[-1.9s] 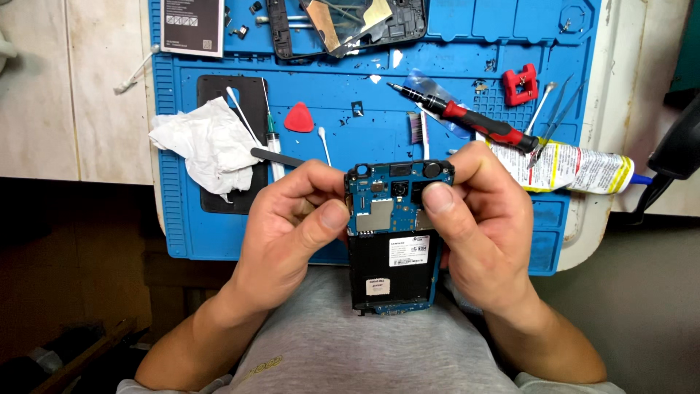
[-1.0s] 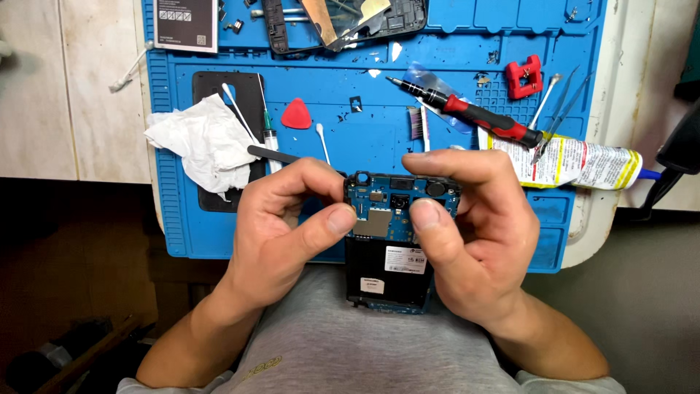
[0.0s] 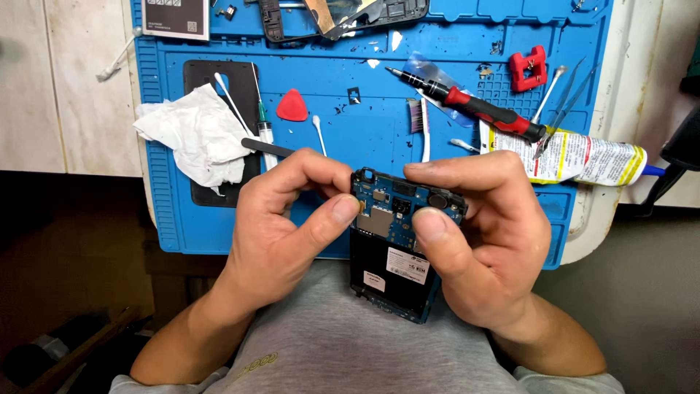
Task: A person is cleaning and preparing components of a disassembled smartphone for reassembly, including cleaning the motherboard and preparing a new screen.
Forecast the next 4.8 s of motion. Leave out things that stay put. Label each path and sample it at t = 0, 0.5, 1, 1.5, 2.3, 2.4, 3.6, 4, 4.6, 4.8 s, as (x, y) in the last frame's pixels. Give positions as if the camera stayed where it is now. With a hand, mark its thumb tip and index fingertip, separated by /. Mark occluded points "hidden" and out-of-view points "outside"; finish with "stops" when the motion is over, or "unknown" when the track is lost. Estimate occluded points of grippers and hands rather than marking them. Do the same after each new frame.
disassembled smartphone frame with blue motherboard: (396, 245) (397, 249) (392, 257) (393, 260) (390, 267) (389, 268) (386, 266) (390, 263) (380, 232) (372, 228)
left hand: (351, 198)/(349, 199) (355, 196)/(358, 194) (356, 208)/(343, 213) (357, 206)/(349, 219) (356, 220)/(340, 227) (355, 221)/(338, 229) (356, 227)/(329, 229) (342, 218)/(339, 227) (329, 196)/(325, 209) (316, 191)/(314, 207)
right hand: (430, 214)/(429, 168) (426, 222)/(430, 174) (423, 220)/(422, 176) (422, 229)/(417, 187) (427, 237)/(423, 195) (427, 237)/(423, 195) (419, 228)/(414, 181) (421, 206)/(412, 156) (440, 193)/(402, 124) (434, 194)/(393, 114)

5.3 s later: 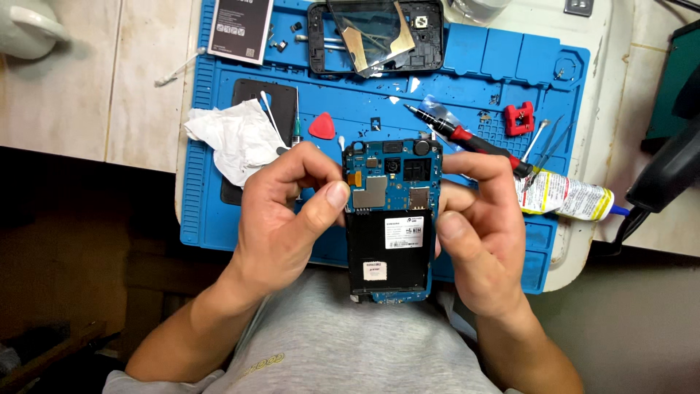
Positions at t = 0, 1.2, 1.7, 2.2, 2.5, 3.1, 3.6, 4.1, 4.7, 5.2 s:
disassembled smartphone frame with blue motherboard: (392, 219) (379, 214) (382, 211) (387, 188) (351, 188) (354, 177) (336, 180) (345, 183) stops
purple and white toothbrush: (429, 176) (429, 176) (429, 176) (429, 176) (429, 176) (427, 210) (437, 203) (443, 202) (441, 225) (444, 228)
left hand: (342, 187)/(336, 199) (353, 165)/(328, 185) (349, 170)/(324, 192) (338, 166)/(414, 181) (284, 141)/(385, 115) (284, 129)/(390, 110) (260, 134)/(368, 108) (279, 120)/(387, 114) (288, 125)/(392, 119) (285, 122)/(391, 114)
right hand: (446, 218)/(446, 169) (415, 209)/(427, 162) (424, 201)/(428, 144) (423, 189)/(448, 126) (433, 180)/(448, 160) (413, 216)/(449, 227) (432, 210)/(455, 226) (453, 216)/(465, 205) (440, 239)/(454, 225) (461, 228)/(455, 216)

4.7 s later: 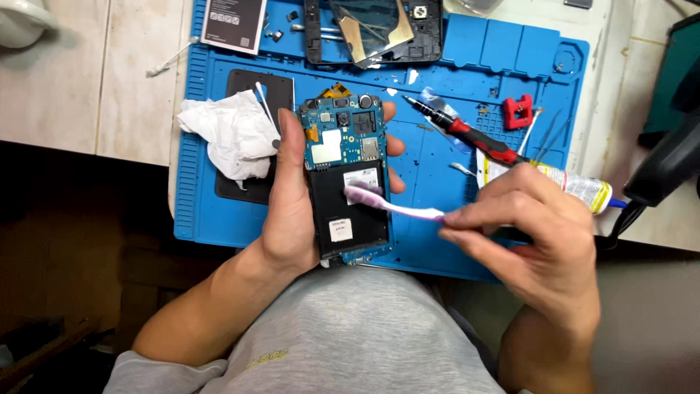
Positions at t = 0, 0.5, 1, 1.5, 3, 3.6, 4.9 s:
disassembled smartphone frame with blue motherboard: (347, 178) (346, 174) (344, 166) (352, 167) (372, 194) (370, 190) (377, 177)
purple and white toothbrush: (440, 216) (442, 219) (444, 219) (417, 217) (469, 190) (495, 174) (428, 159)
left hand: (285, 115)/(391, 109) (282, 111)/(389, 105) (279, 102)/(387, 99) (289, 100)/(395, 97) (310, 127)/(425, 130) (310, 120)/(414, 118) (394, 256)/(359, 101)
right hand: (438, 230)/(452, 216) (459, 220)/(453, 207) (456, 227)/(459, 209) (431, 228)/(435, 207) (472, 194)/(489, 181) (505, 173)/(519, 166) (445, 206)/(436, 174)

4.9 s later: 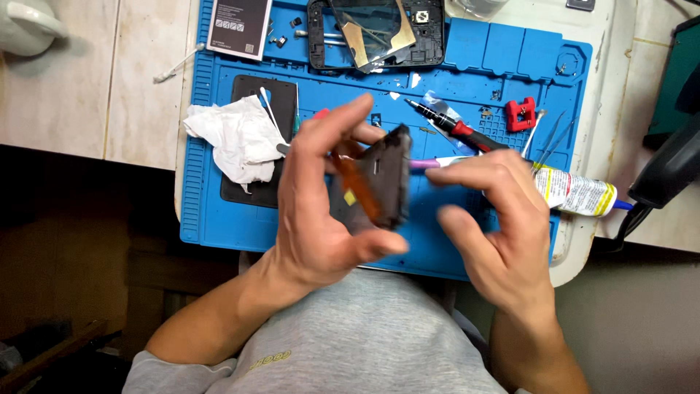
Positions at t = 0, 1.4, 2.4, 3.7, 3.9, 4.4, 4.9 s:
disassembled smartphone frame with blue motherboard: (377, 181) (412, 237) (411, 245) (421, 271) (418, 271) (400, 248) (401, 244)
left hand: (394, 259)/(359, 105) (400, 192)/(408, 155) (391, 192)/(395, 172) (385, 213)/(385, 180) (384, 210)/(382, 175) (367, 190)/(362, 160) (390, 205)/(378, 156)
right hand: (446, 209)/(436, 177) (463, 187)/(452, 163) (443, 201)/(444, 173) (447, 214)/(462, 181) (449, 214)/(454, 181) (426, 212)/(432, 161) (427, 211)/(441, 165)

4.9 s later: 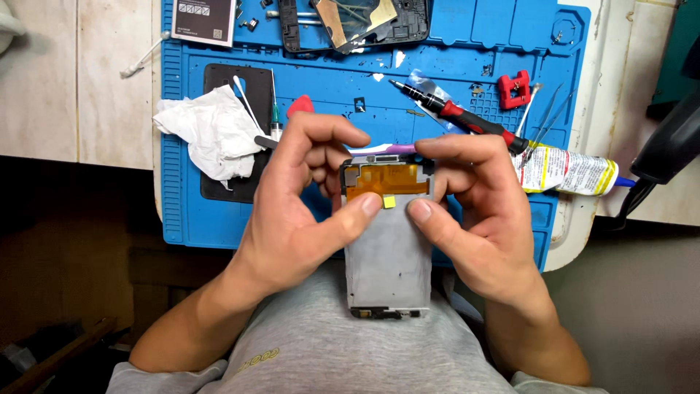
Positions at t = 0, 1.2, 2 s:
disassembled smartphone frame with blue motherboard: (388, 238) (396, 218) (411, 212)
left hand: (374, 197)/(359, 145) (369, 210)/(367, 122) (383, 314)/(389, 134)
right hand: (415, 201)/(429, 151) (435, 185)/(444, 140) (447, 168)/(450, 114)

